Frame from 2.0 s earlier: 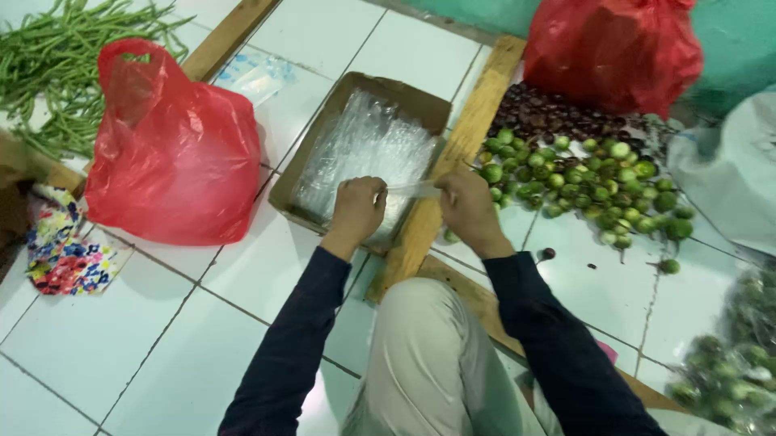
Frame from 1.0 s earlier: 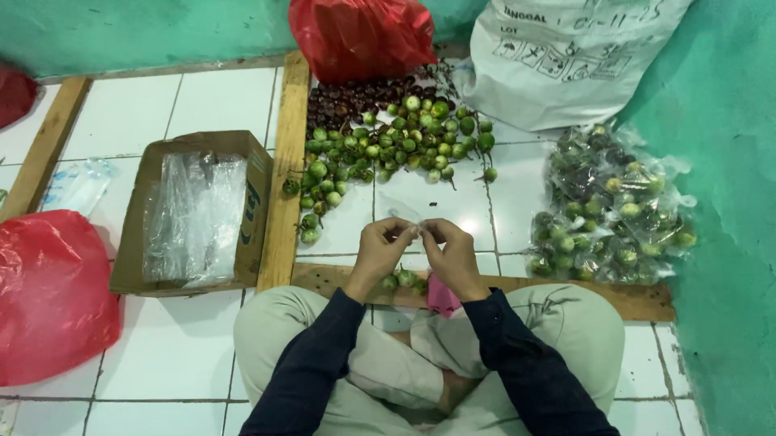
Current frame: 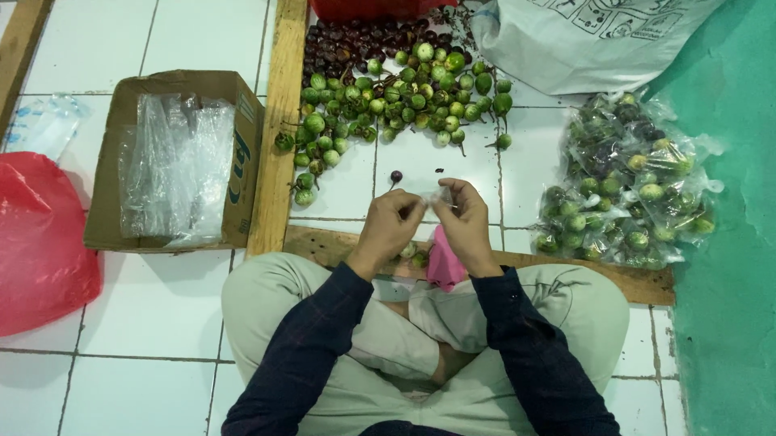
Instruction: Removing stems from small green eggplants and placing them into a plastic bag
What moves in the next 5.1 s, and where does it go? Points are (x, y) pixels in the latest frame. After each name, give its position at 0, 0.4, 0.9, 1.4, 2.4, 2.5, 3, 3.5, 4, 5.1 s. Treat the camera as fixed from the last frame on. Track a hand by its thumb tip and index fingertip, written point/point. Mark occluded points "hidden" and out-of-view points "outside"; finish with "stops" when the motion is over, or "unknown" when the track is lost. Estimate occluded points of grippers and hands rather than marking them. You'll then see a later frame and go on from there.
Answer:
small clear plastic bag: (424, 199) (400, 189) (423, 205) (421, 188) (414, 185) (418, 185) (431, 200) (426, 196) (413, 198) (434, 214)
small green eggplant: (421, 258) (421, 258) (421, 258) (421, 258) (430, 231) (442, 210) (442, 198) (422, 198) hidden hidden
small green eggplant: (409, 249) (409, 249) (409, 249) (409, 249) (409, 249) (409, 249) (409, 249) (409, 249) (409, 249) (434, 214)
left hand: (422, 205)/(426, 207) (402, 193)/(406, 196) (408, 203)/(408, 197) (416, 193)/(413, 200) (401, 186)/(401, 186) (406, 188)/(406, 188) (428, 200)/(428, 200) (408, 187)/(413, 187) (395, 185)/(398, 185) (426, 209)/(429, 207)
right hand: (434, 202)/(438, 183) (432, 204)/(431, 193) (433, 213)/(436, 206) (438, 197)/(453, 182) (425, 238)/(425, 230) (444, 212)/(432, 202) (445, 200)/(448, 192) (452, 190)/(457, 198) (415, 256)/(407, 239) (448, 213)/(452, 215)

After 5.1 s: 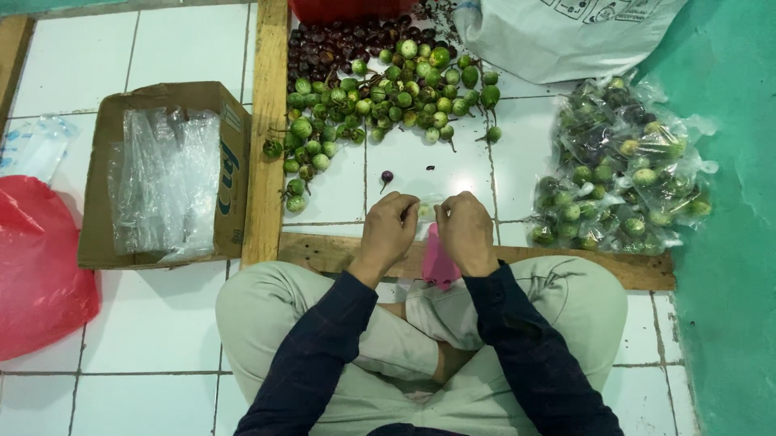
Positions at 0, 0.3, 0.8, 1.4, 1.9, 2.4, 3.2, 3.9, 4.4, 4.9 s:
small clear plastic bag: (426, 211) (404, 211) (403, 219) (400, 211) (400, 213) (409, 219) (413, 219) (414, 229) (416, 222) (414, 221)
small green eggplant: (383, 254) (383, 254) (392, 240) (405, 219) (400, 209) hidden hidden hidden hidden hidden
left hand: (417, 207)/(420, 204) (397, 192)/(401, 191) (392, 194)/(396, 194) (389, 195)/(392, 195) (393, 198)/(397, 200) (402, 214)/(403, 196) (403, 220)/(401, 218) (400, 225)/(408, 219) (397, 219)/(405, 208) (392, 210)/(400, 204)
right hand: (439, 209)/(444, 211) (412, 220)/(422, 225) (387, 261)/(391, 250) (403, 226)/(403, 212) (405, 209)/(399, 202) (414, 204)/(409, 189) (427, 214)/(421, 202) (435, 221)/(422, 206) (443, 214)/(431, 202) (444, 209)/(430, 199)

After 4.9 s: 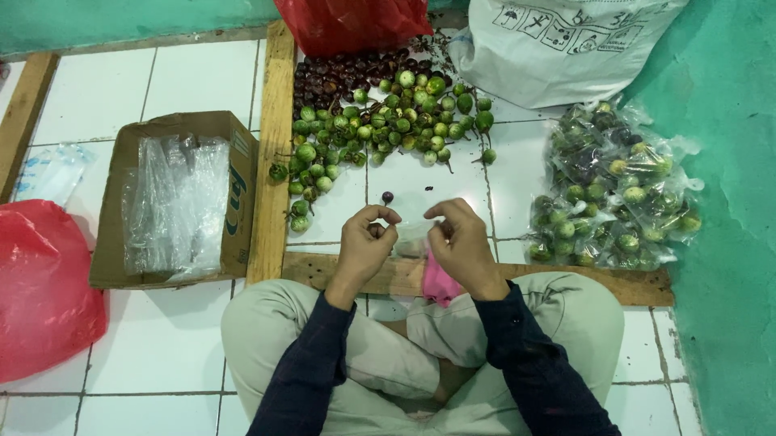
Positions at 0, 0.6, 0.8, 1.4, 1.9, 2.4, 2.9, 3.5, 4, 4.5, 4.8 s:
small clear plastic bag: (411, 240) (406, 235) (407, 240) (428, 245) (395, 287) (414, 286) (406, 307) (460, 255) (451, 303) (410, 233) (412, 233)
left hand: (390, 230)/(398, 224) (393, 228)/(399, 222) (400, 223)/(405, 217) (433, 245)/(450, 243) (420, 249)/(427, 262) (446, 249)/(445, 273) (453, 265)/(453, 281) (463, 262)/(466, 261) (475, 289)/(481, 288) (411, 233)/(416, 225) (415, 232)/(412, 230)
right hand: (438, 228)/(425, 219) (412, 241)/(409, 211) (418, 233)/(408, 225) (437, 212)/(429, 216) (432, 248)/(430, 244) (461, 231)/(464, 239) (469, 268)/(449, 239) (495, 268)/(471, 265) (470, 270)/(456, 260) (418, 249)/(416, 216) (419, 237)/(417, 215)

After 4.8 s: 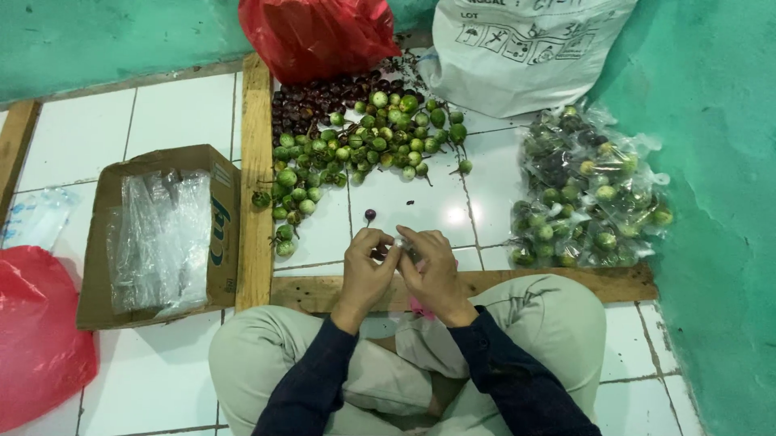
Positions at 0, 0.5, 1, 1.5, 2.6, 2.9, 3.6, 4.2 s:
small clear plastic bag: (395, 247) (399, 248) (388, 253) (433, 234) (506, 194) stops
pink and yellow cloth: (420, 304) (420, 304) (420, 304) (420, 304) (420, 304) (435, 285) (418, 258) (437, 238)
left hand: (396, 246)/(393, 245) (400, 243)/(400, 242) (380, 234)/(383, 243) (423, 230)/(414, 214) (485, 216)/(480, 204) (427, 266)/(402, 266) (429, 294)/(421, 277) (394, 234)/(394, 228)
right hand: (400, 251)/(396, 230) (402, 246)/(408, 231) (395, 271)/(401, 222) (443, 236)/(439, 214) (504, 199)/(510, 201) (486, 209)/(495, 205) (381, 267)/(404, 277) (436, 218)/(433, 232)

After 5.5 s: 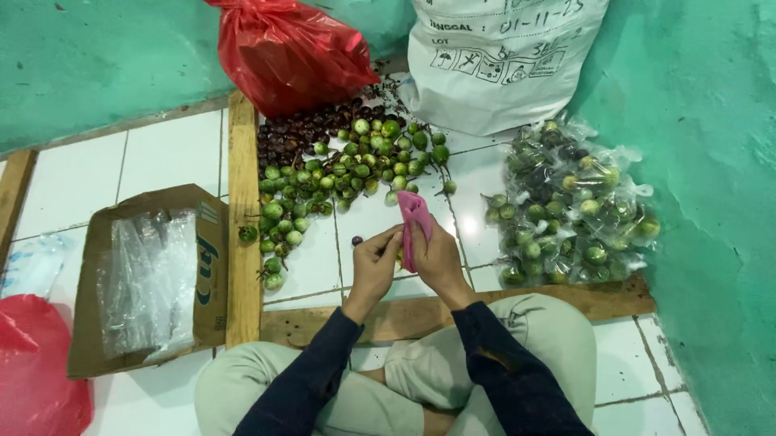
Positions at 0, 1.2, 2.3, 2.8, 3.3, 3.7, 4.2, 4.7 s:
pink and yellow cloth: (413, 225) (400, 241) (411, 250) (416, 249) (411, 259) (415, 256) (417, 257) (404, 268)
small green eggplant: hidden (383, 257) (389, 257) (398, 253) (395, 254) (401, 261) (394, 251) (389, 250)
left hand: (400, 232)/(406, 226) (379, 245)/(387, 239) (408, 268)/(396, 243) (406, 265)/(390, 235) (403, 259)/(393, 241) (410, 270)/(403, 251) (386, 253)/(391, 238) (392, 255)/(387, 239)
right hand: (413, 222)/(409, 229) (393, 245)/(384, 248) (397, 246)/(395, 246) (410, 235)/(411, 260) (403, 244)/(399, 261) (404, 245)/(406, 253) (421, 232)/(408, 249) (396, 254)/(400, 263)

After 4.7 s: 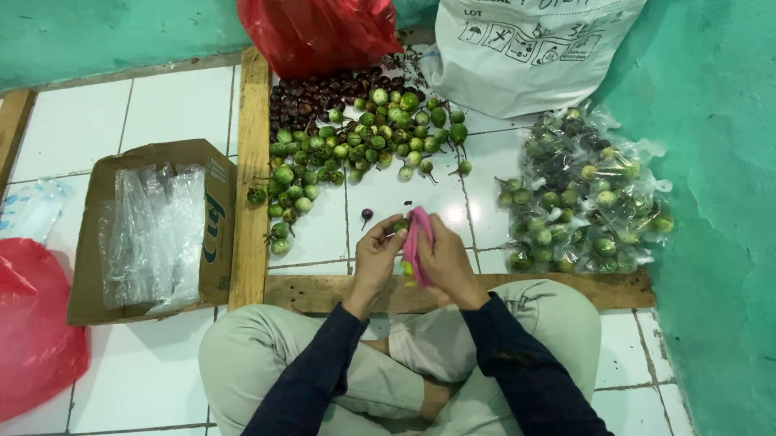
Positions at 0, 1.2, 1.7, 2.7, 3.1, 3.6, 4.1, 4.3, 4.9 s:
pink and yellow cloth: (417, 245) (453, 213) (422, 242) (421, 250) (439, 233) (389, 250) (397, 264) (387, 265) (414, 266)
small green eggplant: (401, 226) (415, 246) (408, 232) (397, 253) (401, 255) (390, 245) (380, 235) (383, 274) hidden
left hand: (404, 232)/(400, 215) (418, 247)/(415, 237) (412, 232)/(412, 227) (410, 261)/(412, 242) (408, 261)/(405, 240) (393, 241)/(393, 244) (370, 226)/(383, 236) (383, 238)/(391, 245) (408, 269)/(392, 240)
right hand: (412, 229)/(414, 239) (461, 200)/(452, 212) (429, 216)/(425, 234) (402, 246)/(410, 242) (431, 219)/(430, 217) (390, 272)/(384, 240) (401, 264)/(409, 224) (395, 276)/(387, 244) (397, 255)/(400, 255)

